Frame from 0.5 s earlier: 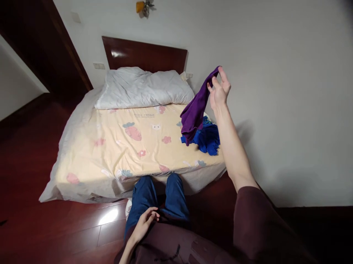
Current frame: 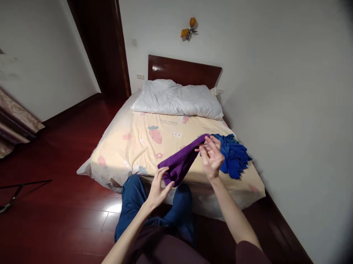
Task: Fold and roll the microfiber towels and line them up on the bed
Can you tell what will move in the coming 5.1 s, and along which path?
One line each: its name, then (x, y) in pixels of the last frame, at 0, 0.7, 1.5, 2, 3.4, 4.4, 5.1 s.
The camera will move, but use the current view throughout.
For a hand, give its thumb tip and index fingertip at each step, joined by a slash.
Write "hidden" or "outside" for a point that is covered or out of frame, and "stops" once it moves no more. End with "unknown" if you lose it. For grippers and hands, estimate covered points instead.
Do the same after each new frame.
purple microfiber towel: (180, 162) (185, 198) (175, 201) (178, 202) (175, 198) (179, 201) (174, 200)
left hand: (172, 181)/(169, 169) (179, 197)/(187, 194) (174, 198)/(180, 197) (183, 193)/(188, 186) (176, 182)/(174, 180) (178, 193)/(177, 192) (160, 186)/(165, 184)
right hand: (200, 148)/(204, 137) (197, 203)/(197, 198) (185, 192)/(185, 195) (189, 185)/(187, 188) (181, 180)/(179, 181) (185, 189)/(182, 191) (181, 192)/(179, 194)

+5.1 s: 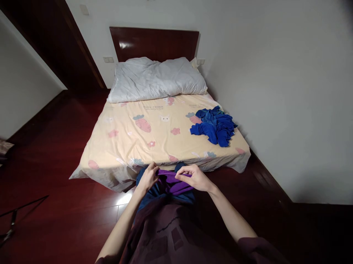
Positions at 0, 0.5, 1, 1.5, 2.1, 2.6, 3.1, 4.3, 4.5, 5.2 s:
purple microfiber towel: (173, 183) (161, 192) (176, 193) (156, 193) (145, 205) (146, 157) (146, 171) (144, 126) (147, 135) (147, 138)
left hand: (157, 175)/(161, 172) (78, 184)/(81, 178) (173, 192)/(175, 193) (117, 189)/(119, 187) unknown
right hand: (175, 177)/(175, 179) (186, 204)/(189, 199) (182, 188)/(182, 189) (193, 227)/(184, 207) (201, 185)/(198, 188) (208, 132)/(205, 129) (223, 151)/(220, 148) (183, 129)/(184, 129) (183, 140)/(184, 142) (181, 144)/(181, 140)

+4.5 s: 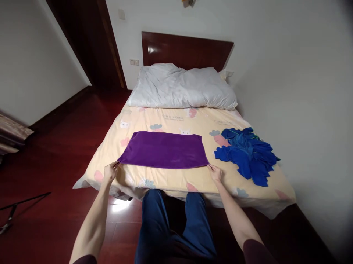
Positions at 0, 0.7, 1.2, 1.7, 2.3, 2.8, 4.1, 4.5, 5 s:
left hand: (119, 163)/(120, 162) (125, 171)/(126, 162) (160, 163)/(158, 155) (152, 162)/(149, 154) (139, 161)/(135, 154) (138, 162)/(135, 154) (138, 162)/(135, 153) (137, 162)/(134, 155) (163, 162)/(160, 154)
right hand: (207, 165)/(207, 167) (206, 171)/(205, 165) (163, 163)/(164, 155) (180, 160)/(181, 154) (201, 160)/(204, 154) (201, 160)/(205, 155) (200, 142)/(204, 139) (182, 163)/(186, 157) (183, 164)/(186, 157)

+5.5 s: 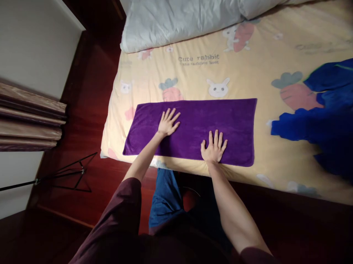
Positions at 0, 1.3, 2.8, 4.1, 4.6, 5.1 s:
purple microfiber towel: (190, 129) (186, 130) (179, 130) (179, 130) (179, 130) (177, 131)
left hand: (179, 123)/(179, 113) (137, 101)/(136, 101) (152, 144)/(149, 134) (184, 190)/(185, 185) (180, 166)/(181, 160) (178, 158)/(180, 152)
right hand: (205, 143)/(210, 131) (204, 141)/(210, 130) (231, 109)/(237, 101) (210, 197)/(208, 187) (210, 197)/(209, 188) (204, 154)/(199, 153)

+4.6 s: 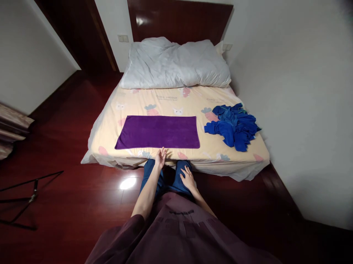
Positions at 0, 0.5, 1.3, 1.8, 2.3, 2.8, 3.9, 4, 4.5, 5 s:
purple microfiber towel: (159, 132) (157, 133) (160, 134) (161, 127) (159, 110) (172, 122) (170, 111) (171, 103) (168, 133) (168, 135)
left hand: (161, 150)/(162, 147) (159, 148)/(160, 145) (158, 148)/(158, 147) (141, 135)/(143, 139) (117, 83)/(116, 89) (132, 90)/(126, 92) (139, 88)/(135, 88) (136, 91)/(133, 89) (152, 145)/(146, 145) (145, 151)/(141, 147)
right hand: (181, 174)/(181, 169) (174, 140)/(172, 142) (160, 114)/(161, 113) (168, 92)/(170, 93) (202, 83)/(205, 82) (224, 109)/(224, 105) (208, 97)/(210, 97) (210, 99)/(211, 99) (186, 146)/(191, 147) (191, 150)/(196, 152)

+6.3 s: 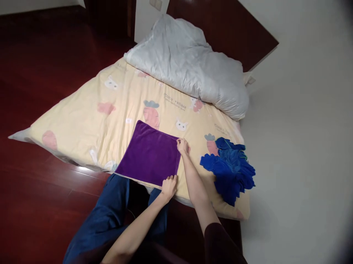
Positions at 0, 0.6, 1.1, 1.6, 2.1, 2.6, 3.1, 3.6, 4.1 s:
left hand: (173, 184)/(175, 179) (175, 185)/(178, 180) (153, 159)/(155, 152) (146, 148)/(145, 138) (132, 182)/(135, 168) (102, 201)/(107, 192) (119, 177)/(131, 172) (117, 170)/(125, 165) (113, 169)/(123, 166)
right hand: (178, 141)/(176, 141) (180, 139)/(178, 139) (158, 152)/(157, 144) (175, 144)/(178, 138) (169, 187)/(167, 177) (170, 189)/(169, 181) (173, 189)/(170, 179) (173, 186)/(170, 180) (172, 190)/(167, 181)

